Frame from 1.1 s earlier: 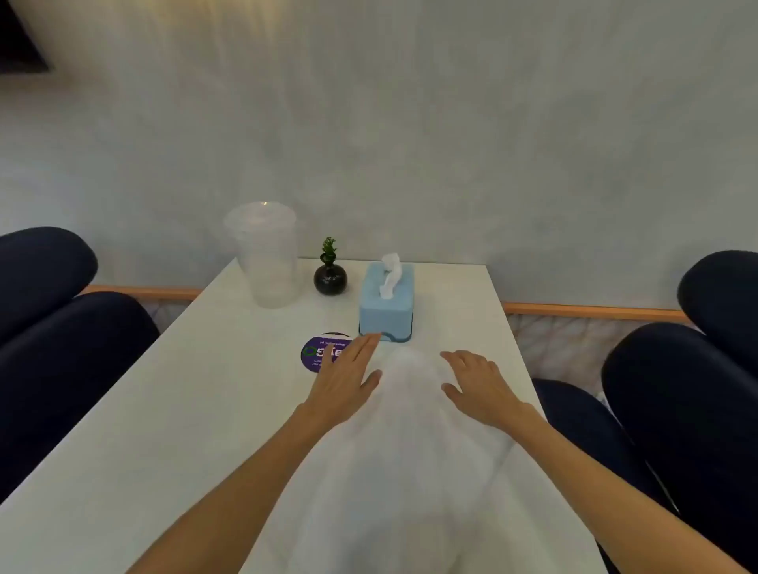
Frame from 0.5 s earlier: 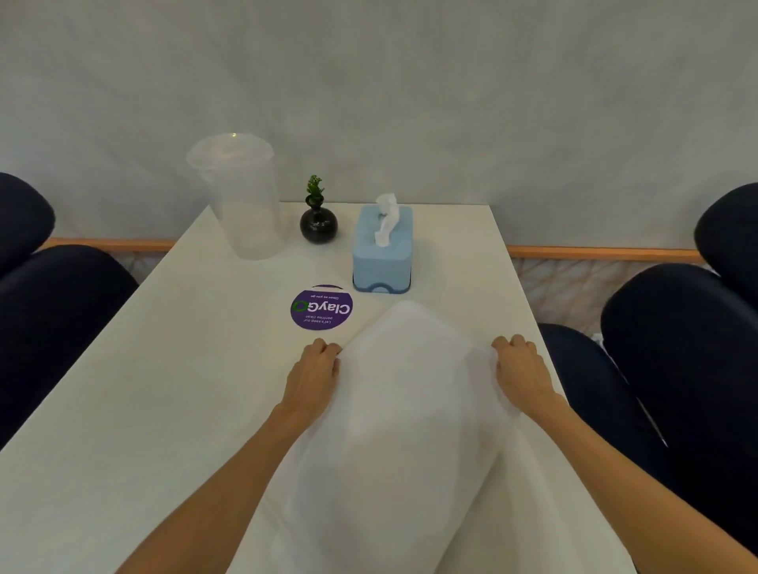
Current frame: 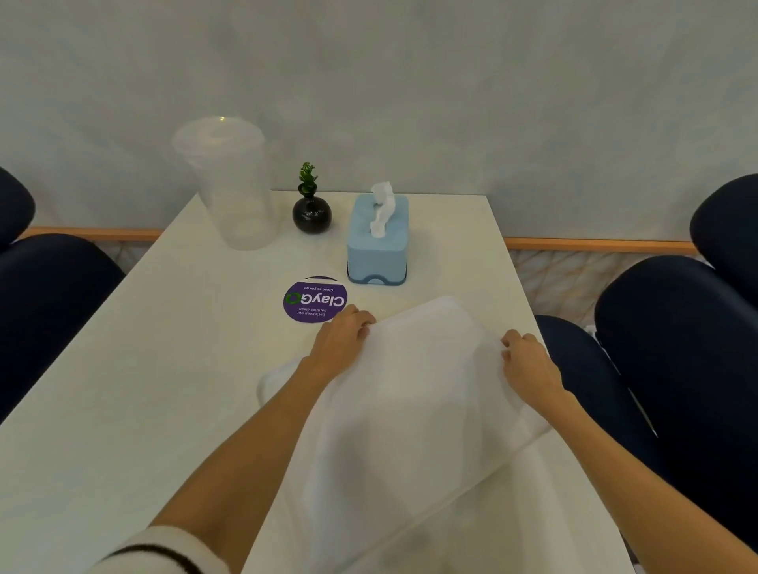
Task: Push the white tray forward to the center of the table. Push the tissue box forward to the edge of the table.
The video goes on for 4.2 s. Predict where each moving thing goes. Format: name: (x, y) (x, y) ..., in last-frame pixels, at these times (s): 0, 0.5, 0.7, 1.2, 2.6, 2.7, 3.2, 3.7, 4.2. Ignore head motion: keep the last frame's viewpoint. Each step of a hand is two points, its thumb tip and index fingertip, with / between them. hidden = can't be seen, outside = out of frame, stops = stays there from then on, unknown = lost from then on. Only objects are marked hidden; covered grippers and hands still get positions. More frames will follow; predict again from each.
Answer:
white plastic tray: (399, 415) (397, 416) (404, 408) (430, 369) (426, 397) stops
light blue tissue box: (379, 239) (379, 239) (379, 239) (379, 239) (379, 239) (379, 239) (380, 234) (422, 231) (444, 210)
left hand: (364, 326)/(370, 317) (293, 403)/(258, 374) (281, 420)/(271, 410) (307, 349)/(307, 339) (351, 270)/(334, 260) (358, 261)/(337, 254) (398, 266)/(348, 248) (385, 229)/(391, 234) (413, 196)/(411, 210)
right hand: (508, 348)/(508, 339) (513, 356)/(512, 339) (523, 361)/(522, 347) (544, 363)/(552, 350) (470, 268)/(470, 265) (450, 243)/(448, 240) (393, 195)/(395, 202) (455, 212)/(462, 220) (476, 200)/(482, 203)

